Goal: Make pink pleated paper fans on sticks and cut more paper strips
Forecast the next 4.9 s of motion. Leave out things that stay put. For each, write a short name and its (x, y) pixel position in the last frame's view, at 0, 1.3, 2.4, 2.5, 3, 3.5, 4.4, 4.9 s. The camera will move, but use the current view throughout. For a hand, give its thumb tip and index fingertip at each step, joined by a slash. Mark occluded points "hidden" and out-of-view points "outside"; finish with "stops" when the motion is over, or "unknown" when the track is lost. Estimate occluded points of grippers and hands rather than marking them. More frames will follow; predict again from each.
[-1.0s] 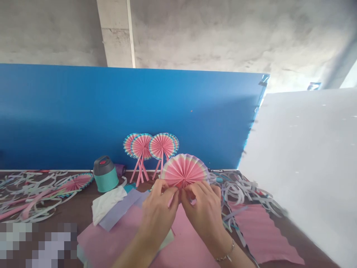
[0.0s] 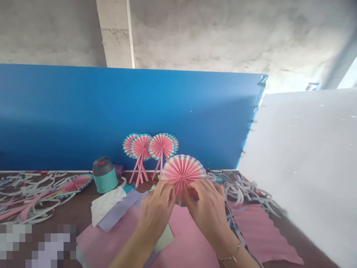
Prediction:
pink pleated paper fan with handles: (182, 177) (188, 205) (185, 204) (183, 205) (183, 205) (182, 200) stops
left hand: (170, 190)/(172, 193) (172, 200)/(182, 192) (169, 199)/(173, 200) (171, 199)/(175, 199) (168, 199)/(171, 202) (166, 198)/(168, 203) (167, 196)/(171, 199) (173, 197)/(175, 201)
right hand: (189, 189)/(190, 197) (191, 197)/(190, 201) (183, 198)/(182, 200) (182, 200)/(178, 200) (182, 200)/(180, 203) (183, 197)/(186, 204) (185, 198)/(186, 202) (183, 195)/(179, 196)

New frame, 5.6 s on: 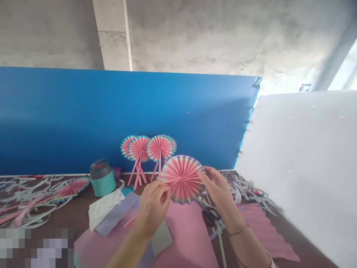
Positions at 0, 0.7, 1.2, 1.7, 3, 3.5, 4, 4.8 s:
pink pleated paper fan with handles: (182, 179) (192, 190) (196, 194) (203, 217) (191, 186) (184, 179) (182, 183) (181, 188)
left hand: (166, 190)/(170, 193) (179, 204)/(184, 210) (179, 205)/(184, 209) (189, 218)/(189, 226) (176, 198)/(180, 204) (170, 191)/(173, 193) (172, 192)/(174, 192) (171, 194)/(175, 195)
right hand: (200, 170)/(198, 169) (203, 174)/(202, 164) (203, 175)/(200, 170) (194, 197)/(185, 189) (205, 169)/(202, 165) (193, 175)/(190, 175) (192, 178)/(192, 182) (192, 183)/(193, 188)

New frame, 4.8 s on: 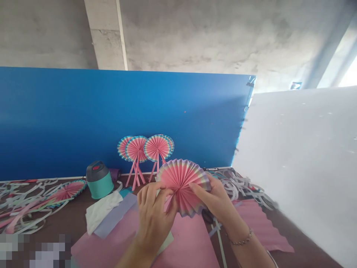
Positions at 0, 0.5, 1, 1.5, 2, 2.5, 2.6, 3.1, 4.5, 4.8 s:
pink pleated paper fan with handles: (180, 187) (175, 185) (160, 177) (155, 177) (166, 169) (168, 166) (167, 167) (167, 167) (172, 163) (170, 163)
left hand: (170, 194)/(173, 194) (167, 189)/(169, 192) (159, 183)/(158, 189) (156, 184)/(156, 189) (163, 181)/(163, 189) (173, 190)/(180, 199) (174, 192)/(179, 200) (176, 192)/(178, 204) (175, 188)/(175, 191) (175, 187)/(173, 196)
right hand: (190, 182)/(191, 187) (192, 188)/(186, 175) (161, 209)/(162, 204) (161, 206)/(169, 212) (172, 192)/(175, 198) (180, 193)/(179, 201) (179, 194)/(177, 202) (177, 196)/(175, 206) (180, 182)/(183, 190) (179, 183)/(181, 191)

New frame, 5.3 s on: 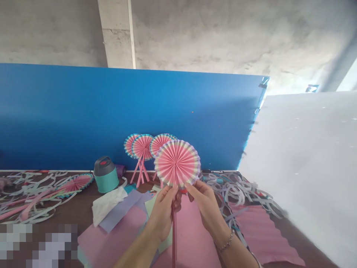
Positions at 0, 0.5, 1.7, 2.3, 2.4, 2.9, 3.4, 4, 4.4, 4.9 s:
pink pleated paper fan with handles: (176, 163) (176, 164) (190, 172) (193, 175) (193, 175) (188, 172) (189, 173) (191, 176) (185, 173) (181, 172)
left hand: (178, 184)/(177, 196) (177, 184)/(176, 196) (188, 193)/(188, 208) (191, 197)/(190, 213) (192, 198)/(191, 214) (190, 195)/(188, 209) (190, 197)/(188, 207) (192, 199)/(196, 207) (193, 198)/(195, 192) (193, 197)/(195, 193)
right hand: (186, 183)/(188, 191) (187, 181)/(187, 183) (195, 185)/(196, 178) (199, 184)/(197, 179) (199, 184)/(198, 179) (193, 186)/(192, 184) (195, 185)/(190, 188) (195, 185)/(192, 187) (190, 190)/(189, 195) (189, 191)/(188, 195)

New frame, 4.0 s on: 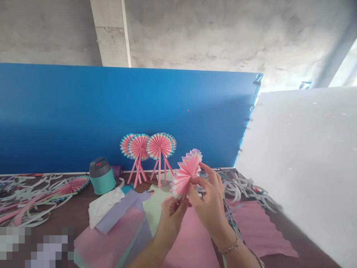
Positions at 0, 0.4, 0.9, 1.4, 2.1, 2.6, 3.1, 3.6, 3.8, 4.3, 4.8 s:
pink pleated paper fan with handles: (187, 174) (181, 172) (178, 171) (176, 169) (179, 170) (197, 184) (198, 202) (209, 196) (198, 190) (195, 180) (201, 190)
left hand: (189, 198)/(193, 205) (189, 196)/(192, 190) (189, 196)/(192, 191) (186, 193)/(188, 188) (185, 194)/(182, 202) (193, 210)/(187, 213) (194, 222)/(191, 223) (188, 200)/(185, 209) (183, 189)/(179, 202) (180, 192)/(176, 192) (193, 216)/(190, 222)
right hand: (191, 183)/(189, 186) (186, 189)/(186, 194) (185, 190)/(184, 194) (182, 191)/(179, 192) (197, 172)/(199, 161) (210, 165)/(209, 158) (192, 186)/(184, 187) (178, 201)/(168, 193) (203, 179)/(195, 169) (209, 169)/(207, 157) (211, 171)/(208, 158)

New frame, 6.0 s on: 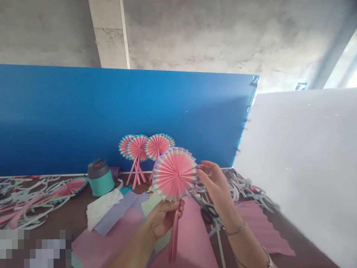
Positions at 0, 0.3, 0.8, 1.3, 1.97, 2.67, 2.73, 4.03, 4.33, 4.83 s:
pink pleated paper fan with handles: (176, 173) (175, 173) (183, 176) (184, 177) (171, 179) (161, 176) (161, 177) (163, 149) (150, 145) (149, 146)
left hand: (181, 201)/(180, 204) (181, 200)/(180, 197) (183, 202)/(183, 197) (178, 196)/(182, 197) (173, 187)/(171, 190) unknown
right hand: (200, 169)/(201, 166) (184, 184)/(182, 189) (188, 182)/(186, 188) (186, 182)/(187, 188) (176, 190)/(171, 187) (174, 198)/(172, 198) (175, 198)/(173, 198) (166, 177)/(167, 180) (152, 168)/(151, 169) (149, 169)/(151, 169)

